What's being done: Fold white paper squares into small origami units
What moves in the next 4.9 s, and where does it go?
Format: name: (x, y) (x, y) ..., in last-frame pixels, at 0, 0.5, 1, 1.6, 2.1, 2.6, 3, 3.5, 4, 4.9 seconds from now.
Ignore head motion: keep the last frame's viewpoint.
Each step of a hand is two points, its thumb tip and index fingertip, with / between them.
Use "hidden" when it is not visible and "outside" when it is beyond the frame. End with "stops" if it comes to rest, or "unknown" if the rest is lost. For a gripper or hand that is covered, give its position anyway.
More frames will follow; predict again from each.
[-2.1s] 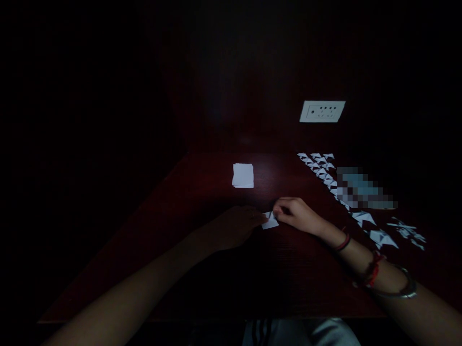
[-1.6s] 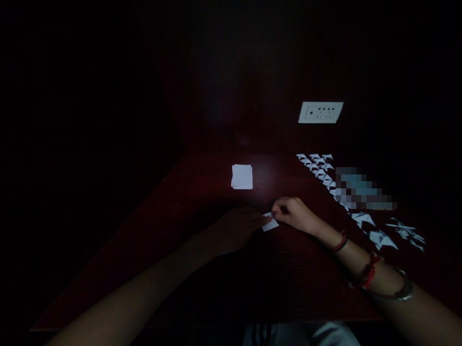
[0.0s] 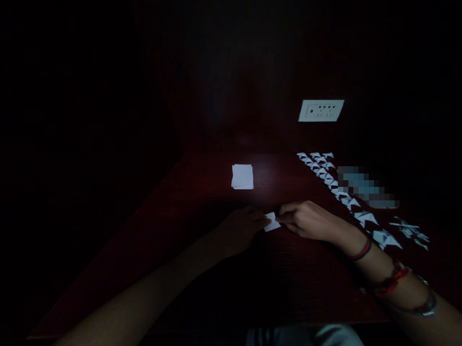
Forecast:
right hand: (287, 223)/(279, 225) (287, 223)/(275, 225) (287, 223)/(273, 224) (286, 223)/(272, 224) (287, 221)/(274, 221) (288, 219)/(278, 220) (278, 216)/(269, 213) (277, 217)/(269, 211) (276, 219)/(276, 215) (285, 224)/(274, 230)

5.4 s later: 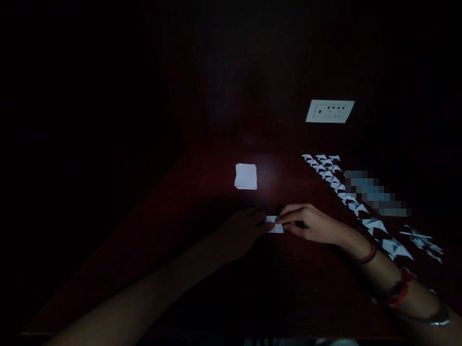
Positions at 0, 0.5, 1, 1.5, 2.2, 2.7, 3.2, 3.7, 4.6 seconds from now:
left hand: (260, 234)/(275, 226) (259, 234)/(275, 228) (259, 234)/(275, 227) (258, 234)/(275, 228) (250, 231)/(276, 227) (250, 233)/(277, 232) (248, 233)/(276, 232) (253, 228)/(274, 230) (265, 230)/(272, 228)
right hand: (289, 227)/(275, 227) (293, 230)/(282, 231) (293, 230)/(287, 233) (294, 231)/(287, 236) (284, 227)/(273, 223) stops

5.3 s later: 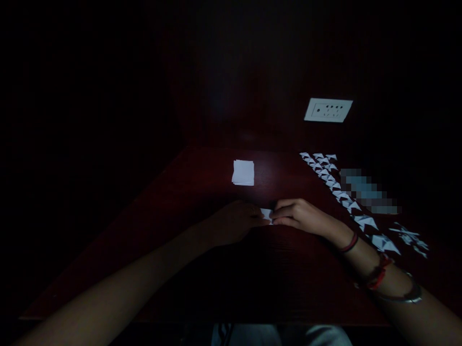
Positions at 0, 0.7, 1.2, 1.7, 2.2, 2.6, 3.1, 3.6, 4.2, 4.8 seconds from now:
right hand: (276, 224)/(271, 223) (274, 215)/(272, 220) (273, 217)/(267, 216) (274, 213)/(272, 217) (274, 213)/(276, 217) (272, 213)/(276, 216) (275, 211)/(271, 208) (275, 210)/(275, 213) (275, 211)/(277, 215) (277, 214)/(271, 217)

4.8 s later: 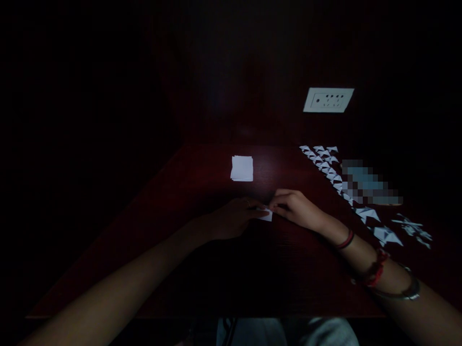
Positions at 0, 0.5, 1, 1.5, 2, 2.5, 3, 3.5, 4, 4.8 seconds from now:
left hand: (247, 219)/(271, 215) (248, 220)/(269, 214) (246, 221)/(267, 214) (246, 221)/(270, 219) (253, 224)/(270, 218) (253, 226)/(271, 219) (251, 227)/(272, 219) stops
right hand: (275, 209)/(270, 213) (283, 217)/(265, 217) (286, 218)/(270, 222) (278, 205)/(269, 204) (277, 210)/(276, 213) (281, 214)/(277, 219) (279, 217)/(274, 217) (280, 220)/(274, 225) (283, 222)/(276, 228) (285, 222)/(274, 226)

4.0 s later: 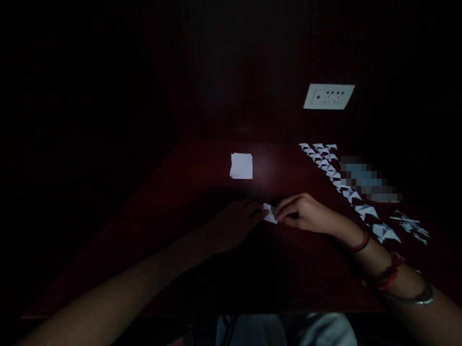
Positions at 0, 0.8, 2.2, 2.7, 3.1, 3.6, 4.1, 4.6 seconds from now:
right hand: (284, 219)/(276, 226) (285, 220)/(275, 223) (282, 218)/(272, 216) (278, 217)/(271, 220) (280, 215)/(277, 219) (280, 213)/(280, 217) (279, 211)/(277, 215) (278, 207)/(275, 210)

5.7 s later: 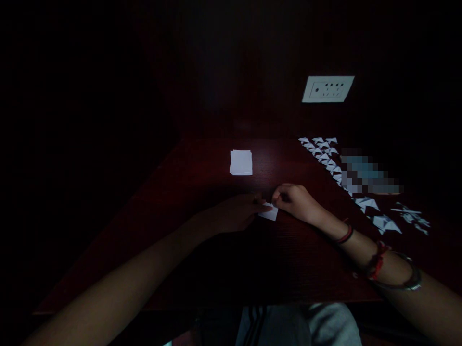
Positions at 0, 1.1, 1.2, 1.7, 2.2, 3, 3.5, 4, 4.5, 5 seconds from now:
right hand: (278, 200)/(275, 202) (284, 208)/(272, 210) (285, 208)/(271, 210) (286, 207)/(269, 209) (285, 206)/(270, 204) (285, 206)/(273, 208) (275, 205)/(271, 205) (276, 207)/(272, 210) stops

